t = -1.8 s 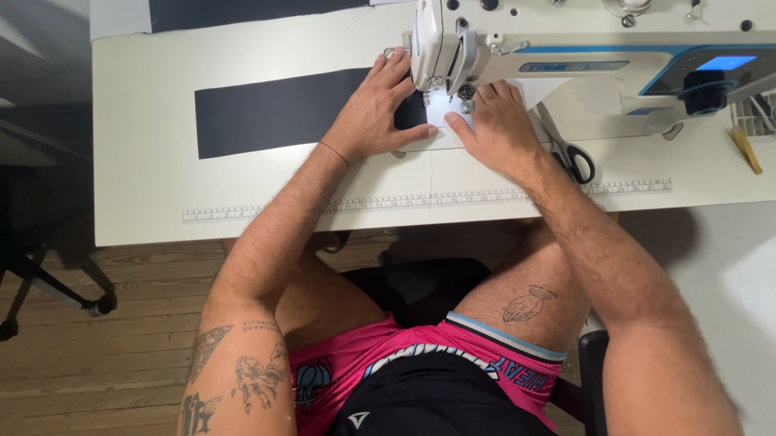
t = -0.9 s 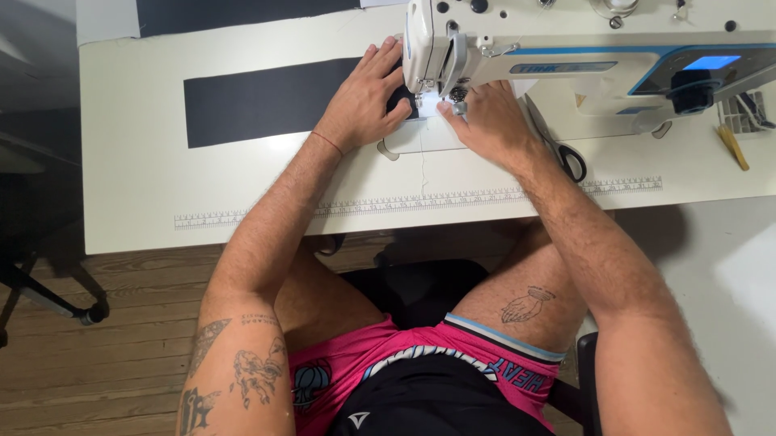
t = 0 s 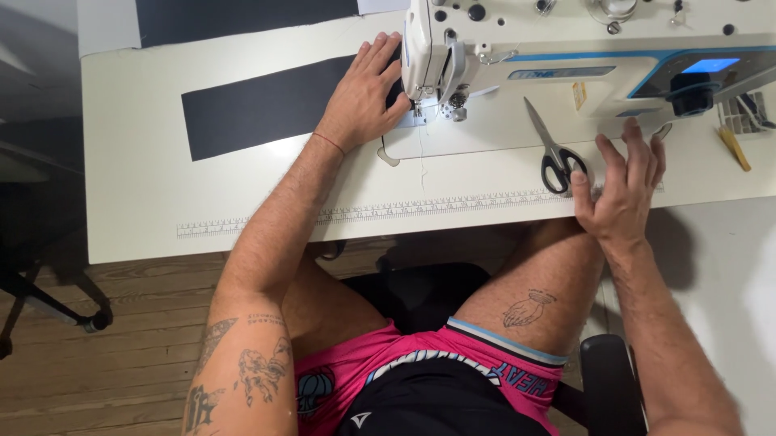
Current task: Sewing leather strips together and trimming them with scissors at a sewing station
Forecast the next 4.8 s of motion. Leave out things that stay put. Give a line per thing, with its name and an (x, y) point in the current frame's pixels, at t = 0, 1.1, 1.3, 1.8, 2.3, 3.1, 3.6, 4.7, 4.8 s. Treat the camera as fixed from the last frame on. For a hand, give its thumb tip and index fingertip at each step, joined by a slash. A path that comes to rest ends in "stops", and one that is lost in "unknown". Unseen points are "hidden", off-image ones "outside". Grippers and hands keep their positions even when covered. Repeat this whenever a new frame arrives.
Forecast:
black and white leather strip: (388, 85) (393, 80) (398, 71) (392, 78) (385, 80) (350, 89) stops
black-handled scissors: (553, 150) (553, 150) (553, 150) (553, 150) (553, 150) (553, 150) (480, 217) (383, 153) (385, 157)
left hand: (402, 94)/(398, 81) (403, 64)/(396, 41) (406, 64)/(391, 35) (389, 44)/(382, 35) (376, 45)/(369, 45) (334, 59)/(328, 63) stops
right hand: (579, 172)/(600, 138) (617, 153)/(642, 139) (601, 159)/(616, 151) (492, 267)/(509, 267) (512, 228)/(508, 198) (570, 182)/(591, 165) (473, 235)/(474, 241) (401, 140)/(377, 186) (400, 151)/(383, 192)

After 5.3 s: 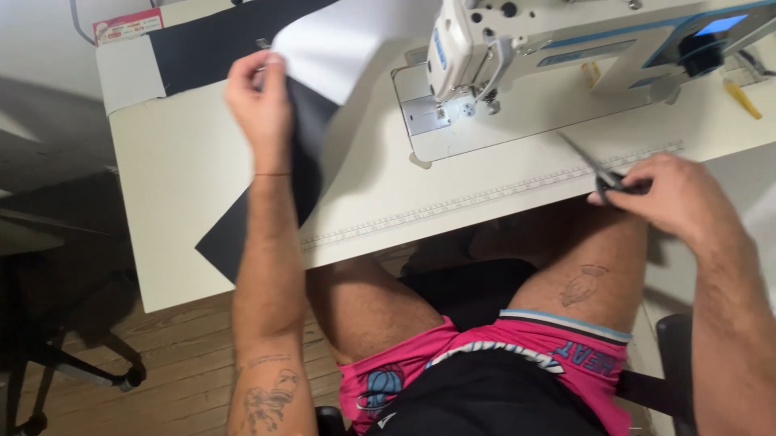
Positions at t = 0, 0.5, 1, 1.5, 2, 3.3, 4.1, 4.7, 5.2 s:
black and white leather strip: (310, 97) (200, 245) (473, 332) (488, 177) (476, 183) (459, 172) (449, 165) (447, 158) (440, 153)
black-handled scissors: (603, 174) (654, 131) (646, 123) stops
left hand: (274, 57)/(271, 56) (183, 202)/(177, 199) (519, 286)/(504, 274) (332, 199)/(306, 178) (448, 184)/(435, 127) (391, 83)/(394, 87) (431, 113)/(419, 112) (410, 98)/(401, 95) (392, 84)/(393, 64)
right hand: (592, 206)/(618, 201) (673, 152)/(676, 137) (537, 330)/(483, 289) (561, 158)/(574, 151) (467, 232)/(465, 169) (473, 205)/(476, 150) (462, 206)/(464, 144) (464, 195)/(460, 137) (457, 190)/(454, 132)

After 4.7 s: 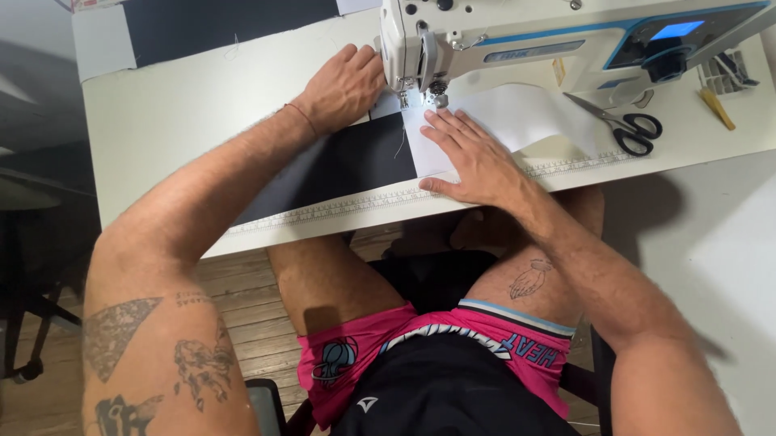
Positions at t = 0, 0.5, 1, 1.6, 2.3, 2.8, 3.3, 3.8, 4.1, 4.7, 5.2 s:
left hand: (380, 82)/(372, 79) (359, 67)/(359, 47) (406, 156)/(405, 126) (410, 147)/(396, 114) (414, 155)/(410, 117) (416, 155)/(413, 118) (416, 155)/(415, 119) (420, 154)/(414, 116) (420, 153)/(407, 112) (419, 156)/(402, 114) (416, 151)/(400, 110)
right hand: (419, 185)/(422, 126) (413, 180)/(417, 121) (418, 185)/(421, 125) (419, 182)/(422, 121) (582, 160)/(590, 177) (457, 203)/(476, 176) (455, 210)/(463, 192) (482, 213)/(480, 203) (466, 245)/(461, 237) (434, 179)/(439, 152) (581, 135)/(618, 102)

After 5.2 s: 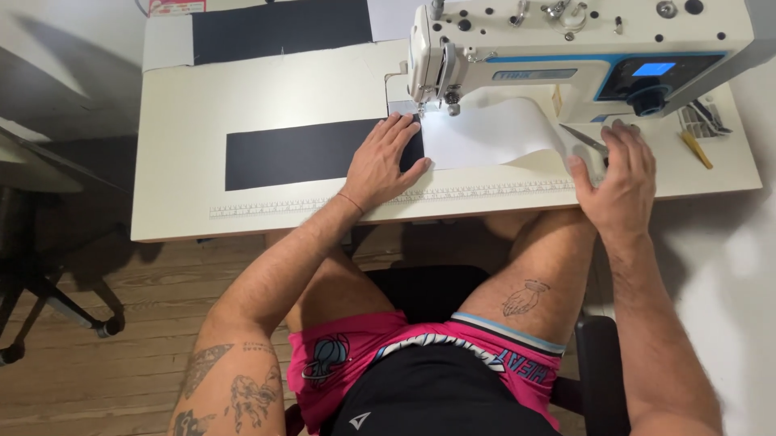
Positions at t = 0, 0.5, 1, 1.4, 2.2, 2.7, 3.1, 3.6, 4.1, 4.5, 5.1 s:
black and white leather strip: (418, 143) (417, 142) (417, 141) (418, 139) (418, 132) (418, 125) (417, 122) (416, 114) (414, 111) (414, 106) (410, 102)
left hand: (428, 160)/(417, 124) (427, 160)/(416, 123) (428, 160)/(417, 125) (428, 159)/(416, 121) (424, 153)/(416, 112) (423, 149)/(415, 105) (417, 137)/(414, 103) (416, 132)/(412, 98) (417, 126)/(414, 100) (417, 121)/(410, 103) (415, 117)/(412, 95)
right hand: (573, 156)/(605, 130) (562, 155)/(589, 133) (501, 169)/(531, 139) (425, 199)/(445, 159) (420, 198)/(442, 154) (423, 191)/(442, 146) (423, 189)/(441, 143) (431, 182)/(444, 136) (566, 144)/(581, 125) (556, 160)/(579, 130) (561, 159)/(581, 134)

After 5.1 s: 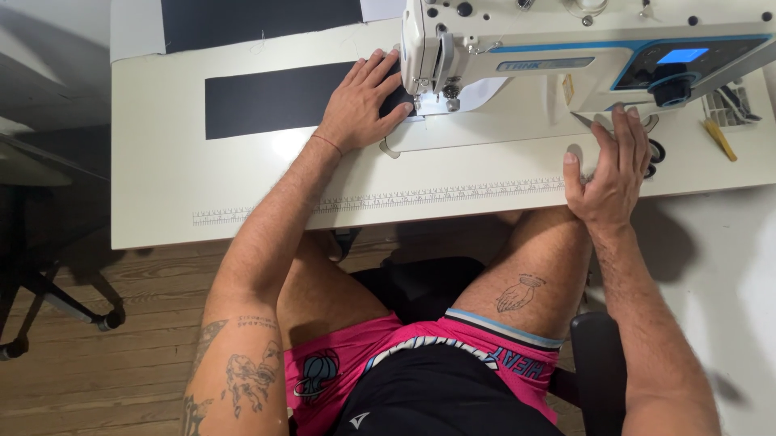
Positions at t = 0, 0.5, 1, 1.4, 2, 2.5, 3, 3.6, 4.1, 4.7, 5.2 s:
black and white leather strip: (404, 88) (399, 82) (398, 83) (394, 80) (394, 79) (396, 81) (398, 79) (382, 78) (316, 153) (305, 167) (283, 143)
left hand: (410, 106)/(405, 80) (409, 98)/(408, 64) (410, 100)/(407, 70) (410, 96)/(404, 64) (409, 93)/(403, 58) (410, 92)/(403, 55) (409, 94)/(402, 58) (392, 90)/(402, 65) (321, 172)/(326, 137) (311, 162)/(270, 143) (276, 120)/(280, 122)
right hand: (571, 153)/(594, 124) (574, 153)/(589, 129) (582, 152)/(584, 147) (585, 154)/(589, 159) (593, 146)/(594, 156) (586, 152)/(590, 161) (476, 258)/(476, 231) (481, 211)/(484, 187) (478, 228)/(482, 211) (598, 185)/(595, 192) (639, 158)/(655, 143)

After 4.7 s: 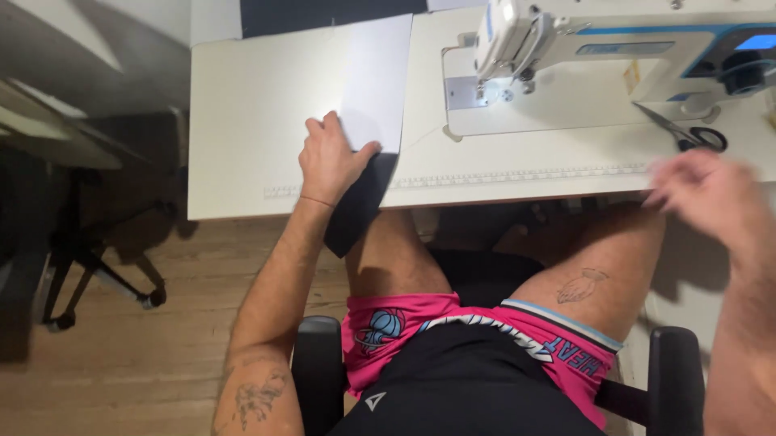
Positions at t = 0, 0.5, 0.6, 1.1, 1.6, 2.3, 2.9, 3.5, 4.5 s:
black and white leather strip: (369, 150) (363, 123) (367, 114) (371, 117) (386, 118) (372, 119) (211, 316) (354, 210) (280, 395)
black-handled scissors: (683, 133) (686, 140) (688, 144) (685, 150) (521, 195) (470, 178) (606, 150) (652, 209) hidden
left hand: (376, 145)/(337, 127) (361, 100)/(360, 103) (366, 89)/(361, 81) (366, 93)/(364, 94) (383, 102)/(372, 107) (366, 100)/(356, 103) (195, 288)/(187, 248) (375, 228)/(353, 165) outside
right hand: (658, 175)/(654, 182) (694, 153)/(711, 138) (683, 162)/(709, 144) (695, 166)/(718, 152) (519, 196)/(512, 241) (451, 192)/(464, 214) (611, 173)/(632, 157) (381, 141)/(361, 124) (367, 317)/(355, 302)

